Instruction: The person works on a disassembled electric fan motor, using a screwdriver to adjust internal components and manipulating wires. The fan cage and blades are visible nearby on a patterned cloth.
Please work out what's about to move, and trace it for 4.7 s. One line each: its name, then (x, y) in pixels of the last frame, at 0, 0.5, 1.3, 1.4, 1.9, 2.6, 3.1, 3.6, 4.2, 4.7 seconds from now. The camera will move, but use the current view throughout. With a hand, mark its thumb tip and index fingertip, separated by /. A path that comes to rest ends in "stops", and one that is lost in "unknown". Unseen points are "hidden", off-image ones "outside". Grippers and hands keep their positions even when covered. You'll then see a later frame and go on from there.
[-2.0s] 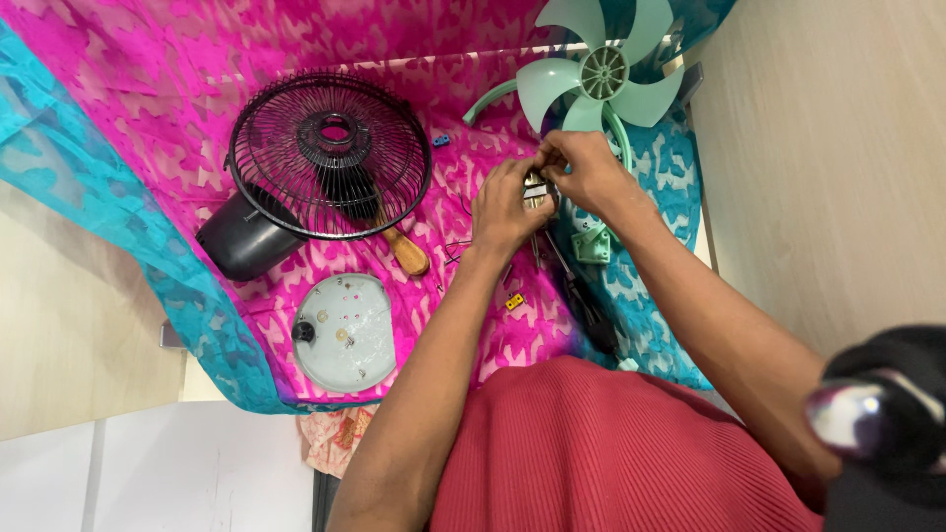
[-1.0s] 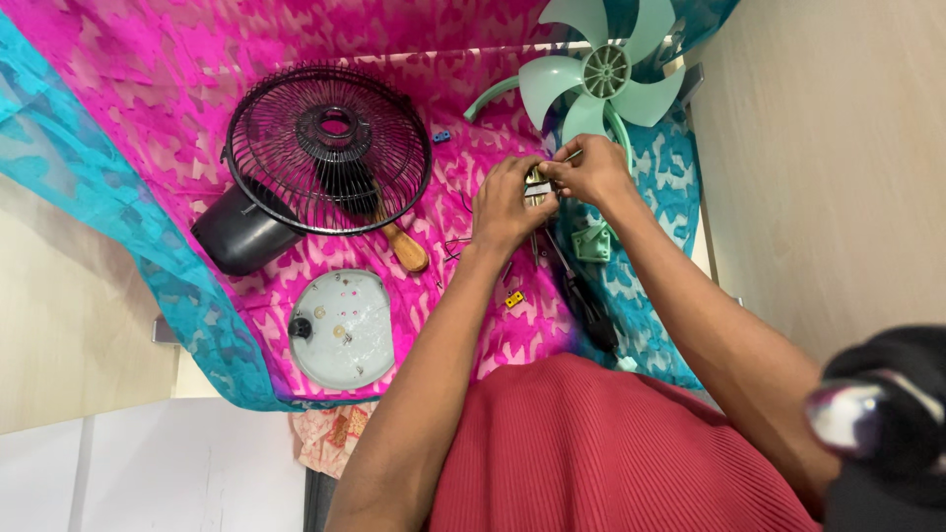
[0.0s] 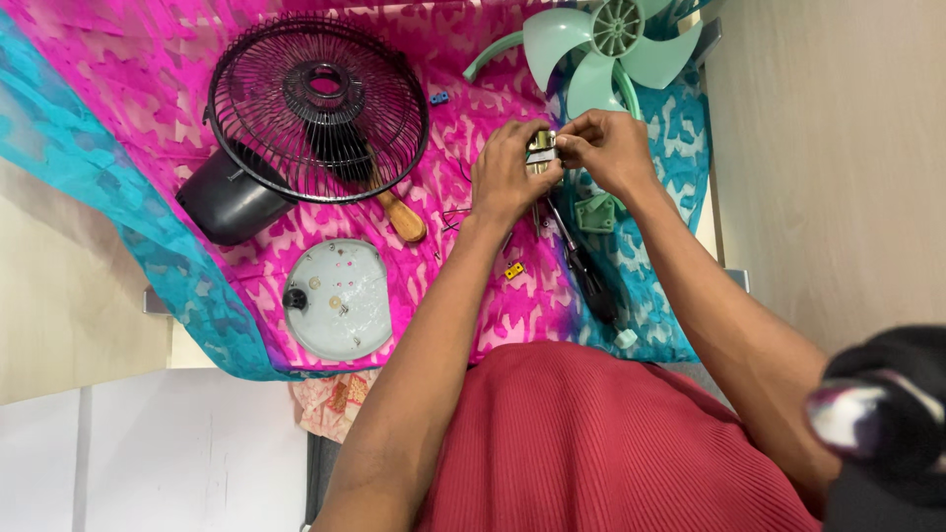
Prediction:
right hand: (562, 139)/(563, 137) (574, 140)/(560, 120) (567, 140)/(553, 133) (574, 132)/(551, 134) (555, 134)/(557, 130) (556, 122)/(556, 115) (558, 136)/(561, 133) (573, 156)/(562, 124) (575, 150)/(561, 131) (573, 140)/(559, 132)

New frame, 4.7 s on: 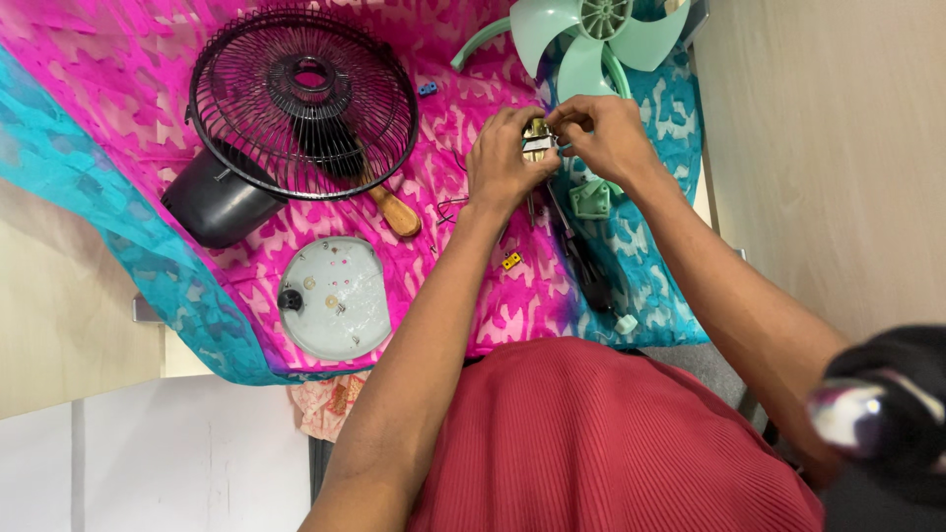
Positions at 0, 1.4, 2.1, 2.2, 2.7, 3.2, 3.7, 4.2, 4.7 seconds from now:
right hand: (566, 125)/(551, 118) (552, 128)/(548, 115) (549, 126)/(550, 115) (548, 122)/(548, 113) (550, 128)/(551, 125) (564, 130)/(554, 119) (564, 134)/(559, 122) (545, 125)/(534, 108) (548, 128)/(539, 107)

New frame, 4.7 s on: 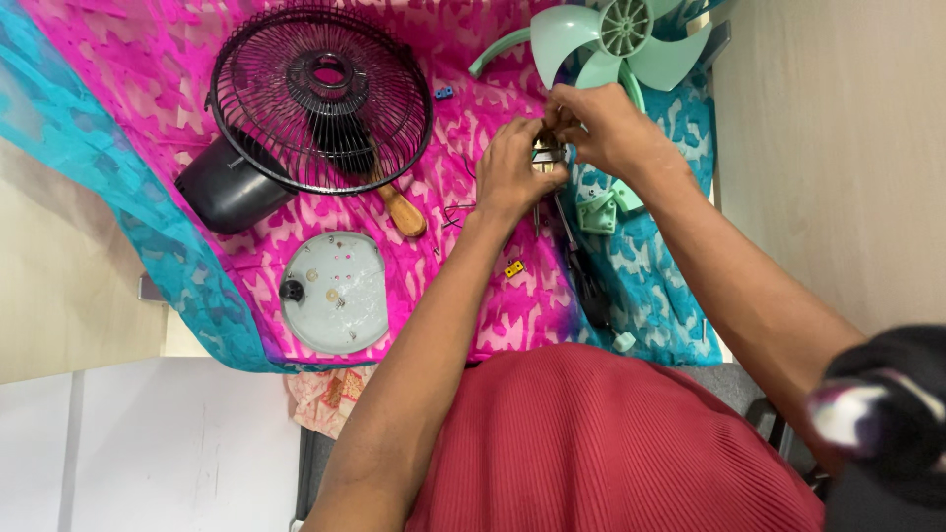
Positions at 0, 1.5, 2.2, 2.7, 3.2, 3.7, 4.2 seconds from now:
right hand: (559, 135)/(551, 115) (565, 143)/(556, 130) (569, 128)/(559, 132) (562, 138)/(559, 136) (565, 138)/(558, 132) (567, 142)/(565, 135) (567, 138)/(564, 127)

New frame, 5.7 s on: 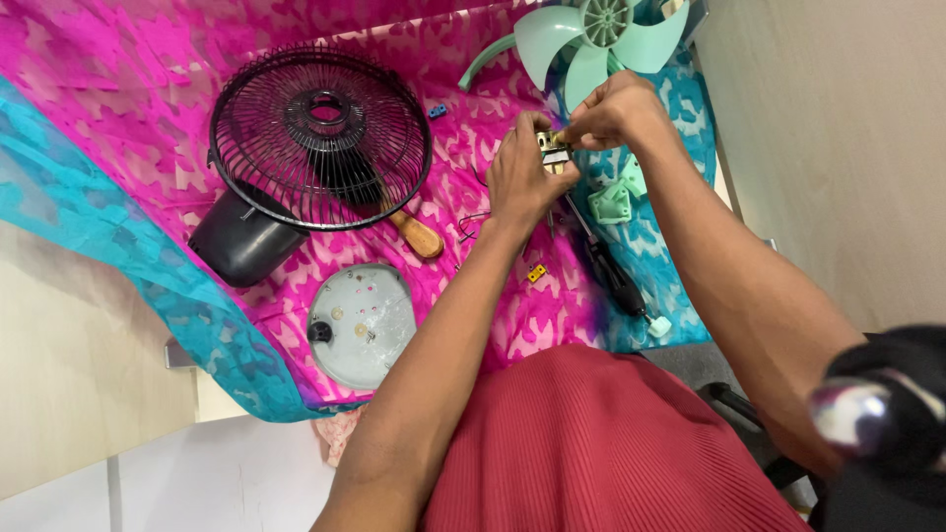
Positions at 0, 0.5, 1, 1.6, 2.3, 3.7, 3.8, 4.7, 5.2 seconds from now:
right hand: (566, 138)/(580, 127) (562, 136)/(574, 123) (571, 135)/(566, 119) (568, 136)/(571, 123) (572, 132)/(563, 117) (569, 139)/(578, 136) (570, 140)/(576, 138) (571, 141)/(588, 148) (572, 141)/(584, 143)

